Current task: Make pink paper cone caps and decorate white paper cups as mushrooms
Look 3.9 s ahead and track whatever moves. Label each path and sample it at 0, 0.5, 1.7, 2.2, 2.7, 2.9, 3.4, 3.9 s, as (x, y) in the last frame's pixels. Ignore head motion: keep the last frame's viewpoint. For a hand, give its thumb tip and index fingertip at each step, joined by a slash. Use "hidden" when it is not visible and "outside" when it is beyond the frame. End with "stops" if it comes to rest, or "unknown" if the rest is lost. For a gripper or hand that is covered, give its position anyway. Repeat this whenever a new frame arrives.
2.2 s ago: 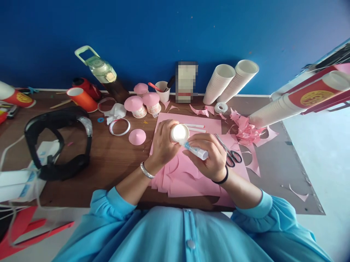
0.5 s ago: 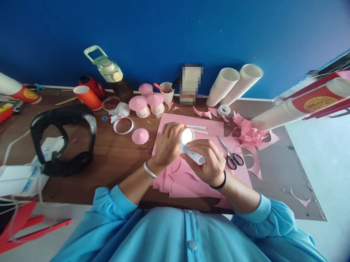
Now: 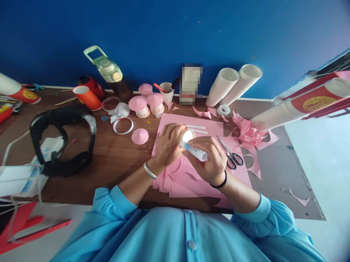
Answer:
short white paper cup: (188, 137) (190, 145) (192, 150) (191, 150) (189, 148) (188, 146) (188, 145) (186, 144)
white and blue glue tube: (196, 152) (211, 136) (206, 132) (207, 130) (209, 129) (214, 132) (214, 131) (197, 142)
left hand: (183, 136)/(186, 128) (193, 152)/(190, 136) (188, 157)/(192, 142) (189, 156)/(192, 139) (191, 154)/(191, 138) (191, 153)/(190, 137) (195, 153)/(190, 136) (188, 146)/(192, 136)
right hand: (184, 150)/(188, 146) (200, 139)/(206, 130) (196, 135)/(199, 131) (198, 133)/(202, 130) (200, 131)/(204, 129) (202, 135)/(208, 131) (203, 135)/(208, 130) (188, 143)/(190, 139)

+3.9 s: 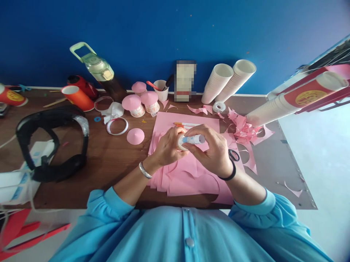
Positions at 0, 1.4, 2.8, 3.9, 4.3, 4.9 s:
short white paper cup: (182, 142) (183, 137) (177, 133) (178, 136) (182, 139) (182, 144)
white and blue glue tube: (192, 140) (197, 148) (203, 141) (211, 124) (204, 122) (190, 123)
left hand: (184, 144)/(187, 134) (186, 142)/(183, 132) (187, 139)/(178, 125) (189, 142)/(181, 126) (185, 148)/(184, 130) (195, 127)/(197, 116)
right hand: (184, 142)/(185, 138) (186, 150)/(188, 145) (194, 143)/(197, 139) (200, 127)/(204, 122) (210, 120)/(206, 121) (199, 120)/(193, 125)

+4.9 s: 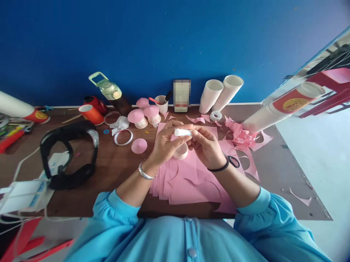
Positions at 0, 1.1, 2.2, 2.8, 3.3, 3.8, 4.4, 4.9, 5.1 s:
white and blue glue tube: (183, 132) (184, 137) (207, 133) stops
pink paper cone cap: (139, 146) (139, 146) (141, 146) (143, 151) (144, 155) (176, 157) (181, 147) stops
left hand: (190, 136)/(191, 126) (195, 138)/(185, 141) (141, 151)/(141, 139) (142, 156)/(142, 143) (150, 161)/(145, 150) (174, 156)/(170, 146) (177, 141)/(173, 139) stops
right hand: (193, 129)/(189, 134) (196, 142)/(189, 142) (212, 135)/(211, 133) (208, 137)/(208, 131) (184, 166)/(184, 161) (182, 163)/(185, 168) (189, 147)/(192, 155) stops

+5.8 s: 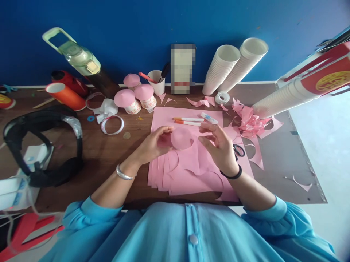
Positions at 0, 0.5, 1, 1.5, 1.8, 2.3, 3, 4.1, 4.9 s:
left hand: (175, 148)/(174, 130) (182, 146)/(179, 132) (180, 146)/(178, 131) (182, 147)/(177, 134) (182, 151)/(179, 128) (172, 132)/(167, 138) (178, 138)/(170, 141) (167, 138)/(169, 132) (167, 136)/(171, 134)
right hand: (200, 136)/(201, 127) (178, 145)/(178, 122) (175, 144)/(177, 120) (174, 145)/(173, 124) (185, 138)/(190, 113) (195, 143)/(195, 129) (193, 135)/(195, 142) (197, 138)/(193, 134) (185, 147)/(184, 130)

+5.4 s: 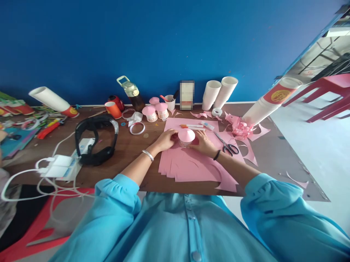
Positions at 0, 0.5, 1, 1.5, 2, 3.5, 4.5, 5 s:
pink paper cone cap: (186, 135) (187, 132) (190, 128) (187, 132) (186, 131) (185, 136) stops
left hand: (172, 140)/(179, 137) (172, 136)/(179, 131) (179, 125)/(181, 114) (191, 137)/(188, 124) (191, 138)/(186, 124) (187, 139)/(184, 114) (170, 145)/(174, 134) (170, 133)/(174, 127)
right hand: (185, 146)/(187, 131) (182, 141)/(186, 127) (185, 135)/(191, 124) (186, 138)/(188, 125) (197, 126)/(194, 121) (192, 140)/(195, 118) (189, 150)/(193, 130) (193, 142)/(195, 126)

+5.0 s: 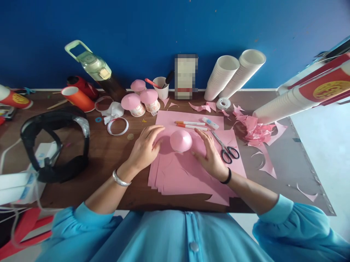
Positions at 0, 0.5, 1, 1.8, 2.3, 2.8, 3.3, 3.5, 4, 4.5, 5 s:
pink paper cone cap: (181, 140) (184, 139) (184, 138) (186, 139) (185, 140) (191, 135) (192, 134) (180, 127) (186, 141) stops
left hand: (161, 138)/(166, 129) (181, 144)/(185, 123) (183, 147)/(186, 124) (196, 144)/(198, 127) (196, 145)/(198, 128) (188, 134)/(185, 107) (178, 135)/(179, 134) (171, 131)/(174, 127) (177, 137)/(174, 137) (181, 139)/(181, 137) (185, 147)/(185, 126)
right hand: (191, 150)/(196, 129) (185, 151)/(186, 127) (186, 150)/(187, 128) (192, 149)/(185, 135) (185, 145)/(182, 135) (186, 147)/(192, 126) (183, 149)/(191, 126) (197, 145)/(198, 123) (179, 153)/(171, 125) (183, 157)/(178, 134) (186, 154)/(184, 126)

